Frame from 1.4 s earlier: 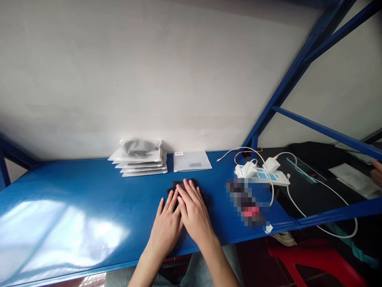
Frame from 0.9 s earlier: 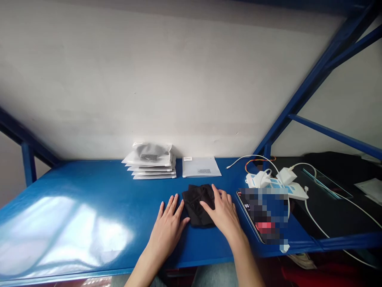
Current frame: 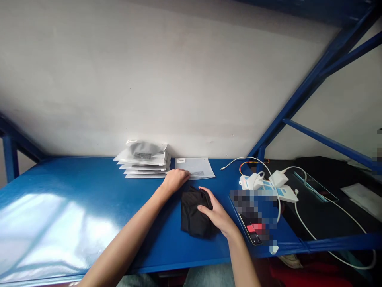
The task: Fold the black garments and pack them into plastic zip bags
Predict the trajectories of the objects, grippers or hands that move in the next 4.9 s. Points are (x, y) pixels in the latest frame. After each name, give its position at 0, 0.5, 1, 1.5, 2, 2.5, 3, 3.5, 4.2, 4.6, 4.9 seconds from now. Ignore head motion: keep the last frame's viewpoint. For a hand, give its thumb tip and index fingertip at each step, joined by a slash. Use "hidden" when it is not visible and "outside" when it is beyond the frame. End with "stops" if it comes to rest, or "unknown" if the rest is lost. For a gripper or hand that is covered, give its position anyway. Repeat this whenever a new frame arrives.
black garment: (196, 213) (200, 209) (202, 209) (205, 209) (206, 206) (200, 204) (199, 191) (196, 190) (194, 193) stops
frosted plastic zip bag: (195, 168) (190, 178) (182, 184) (189, 181) (189, 184) (190, 185) (196, 181) (195, 186) (195, 189) stops
left hand: (190, 176)/(188, 180) (184, 191)/(183, 194) (186, 195)/(185, 198) (192, 200)/(190, 202) (195, 201)/(191, 204) (193, 198)/(189, 201) (194, 201)/(193, 201) (195, 208)/(200, 206) (176, 195)/(191, 192) (177, 195)/(187, 196) (176, 214)/(191, 197)
right hand: (200, 206)/(199, 188) (206, 204)/(207, 187) (203, 198)/(205, 187) (206, 195)/(212, 185) (206, 199)/(216, 186) (198, 201)/(205, 188) (201, 192)/(212, 184) (198, 195)/(209, 181) (201, 196)/(195, 192) (202, 211)/(198, 201) (204, 208)/(200, 202)

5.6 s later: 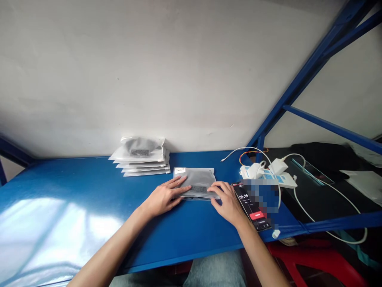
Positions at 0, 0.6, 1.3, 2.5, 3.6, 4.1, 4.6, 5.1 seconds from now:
black garment: (195, 185) (194, 185) (197, 185) (191, 175) (189, 160) (189, 160) (186, 161) (187, 190)
frosted plastic zip bag: (195, 183) (194, 184) (197, 184) (191, 174) (189, 159) (189, 159) (186, 161) (186, 189)
left hand: (182, 198)/(192, 187) (189, 207)/(193, 193) (178, 201)/(180, 202) (169, 184)/(176, 179) (142, 179)/(144, 181) (142, 178)/(144, 181) (160, 180)/(162, 175) (180, 199)/(188, 191)
right hand: (211, 197)/(204, 190) (207, 195)/(201, 195) (175, 204)/(177, 202) (212, 188)/(206, 183) (191, 176)/(196, 183) (191, 176)/(194, 182) (204, 169)/(197, 169) (205, 204)/(200, 200)

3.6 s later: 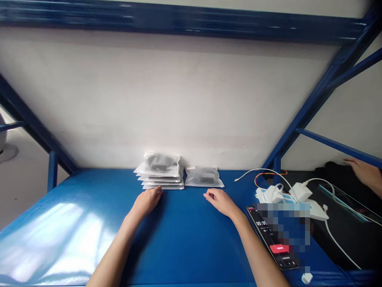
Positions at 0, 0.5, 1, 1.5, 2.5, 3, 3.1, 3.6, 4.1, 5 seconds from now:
black garment: (203, 177) (203, 177) (200, 178) (201, 207) (199, 208) (211, 197) (212, 193) (215, 190) (220, 213) (219, 219)
frosted plastic zip bag: (203, 177) (203, 177) (200, 178) (200, 206) (200, 207) (210, 196) (212, 192) (215, 187) (214, 187) (213, 182)
left hand: (159, 193)/(161, 195) (159, 192)/(160, 195) (175, 194)/(177, 190) (194, 216)/(202, 208) (184, 218)/(184, 218) (193, 212)/(197, 214) (197, 209)/(202, 212) (205, 193)/(208, 185) (203, 191)/(206, 183) (200, 223)/(203, 212)
right hand: (205, 194)/(210, 202) (205, 194)/(208, 201) (218, 187)/(211, 187) (220, 225)/(214, 220) (228, 220)/(225, 224) (217, 226)/(209, 216) (214, 224)/(209, 212) (212, 206)/(207, 197) (233, 229)/(225, 229) (237, 231)/(229, 219)

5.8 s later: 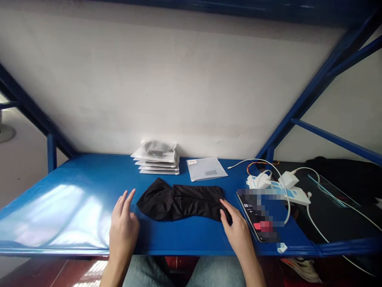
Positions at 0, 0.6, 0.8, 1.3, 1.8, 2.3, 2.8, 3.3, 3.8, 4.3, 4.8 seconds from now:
black garment: (182, 202) (187, 206) (185, 214) (191, 212) (191, 211) (186, 213) (187, 225) stops
frosted plastic zip bag: (155, 151) (155, 151) (155, 151) (155, 151) (155, 151) (155, 151) (155, 151) (153, 151) (179, 169) (190, 193) (192, 194)
black garment: (156, 149) (156, 149) (156, 149) (156, 149) (156, 149) (156, 149) (156, 149) (154, 149) (180, 168) (191, 192) (193, 194)
left hand: (133, 208)/(135, 190) (153, 228)/(154, 230) (160, 221)/(158, 223) (182, 215)/(186, 201) (185, 203)/(187, 187) (181, 222)/(183, 201) (164, 167)/(167, 165) (165, 162)/(167, 162) (181, 182)/(186, 179) (205, 218)/(208, 210) (180, 209)/(179, 210)
right hand: (223, 211)/(220, 200) (236, 233)/(229, 234) (243, 250)/(230, 247) (214, 188)/(206, 178) (204, 204)/(204, 187) (198, 229)/(198, 205) (193, 182)/(189, 181) (171, 162)/(168, 162) (201, 182)/(198, 184) (217, 213)/(212, 214) (219, 214)/(214, 215)

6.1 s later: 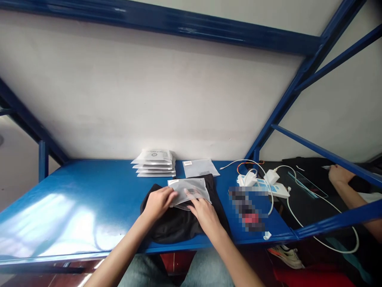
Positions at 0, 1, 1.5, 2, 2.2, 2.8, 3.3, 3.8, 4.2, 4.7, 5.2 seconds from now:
frosted plastic zip bag: (189, 192) (192, 168) (201, 163) (208, 160) (203, 167) (205, 166) (201, 166) stops
black garment: (190, 196) (203, 227) (199, 224) (198, 224) (199, 223) (197, 214) (197, 210) (199, 209) (200, 209) (188, 206) (183, 219)
left hand: (176, 192)/(173, 197) (181, 154)/(178, 161) (191, 151)/(191, 154) (191, 154)/(193, 155) (189, 157)/(187, 156) (202, 175)/(202, 168) (175, 217)/(179, 200) (197, 220)/(198, 198) (191, 212)/(195, 193) (175, 214)/(175, 199) (148, 212)/(148, 197)
right hand: (191, 206)/(186, 190) (223, 244)/(199, 225) (224, 244)/(199, 225) (221, 242)/(200, 225) (222, 243)/(200, 225) (216, 231)/(197, 214) (213, 205)/(202, 200) (215, 206)/(207, 199) (209, 211)/(206, 204) (208, 211)/(206, 204) (231, 237)/(221, 223)

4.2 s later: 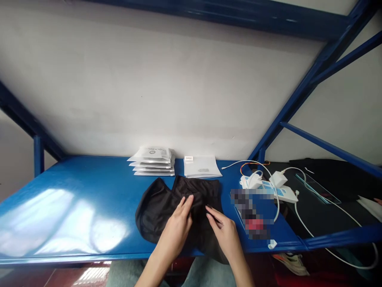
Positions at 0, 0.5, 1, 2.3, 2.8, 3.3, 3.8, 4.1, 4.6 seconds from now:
black garment: (198, 213) (185, 209) (178, 223) (185, 217) (186, 211) (184, 215) (178, 212) stops
zip bag with packed garment: (151, 155) (151, 155) (151, 155) (151, 155) (151, 155) (151, 155) (151, 155) (151, 155) (192, 166)
left hand: (187, 215)/(193, 195) (170, 218)/(171, 201) (140, 214)/(141, 198) (181, 182)/(182, 179) (176, 212)/(179, 196) (170, 220)/(169, 196) (159, 189)/(160, 185) (144, 161)/(145, 159) (186, 169)/(187, 171)
right hand: (208, 215)/(204, 207) (207, 215)/(204, 207) (230, 246)/(220, 230) (214, 183)/(215, 173) (203, 226)/(201, 206) (208, 240)/(203, 216) (201, 199)/(197, 195) (203, 177)/(201, 179) (211, 165)/(206, 168)

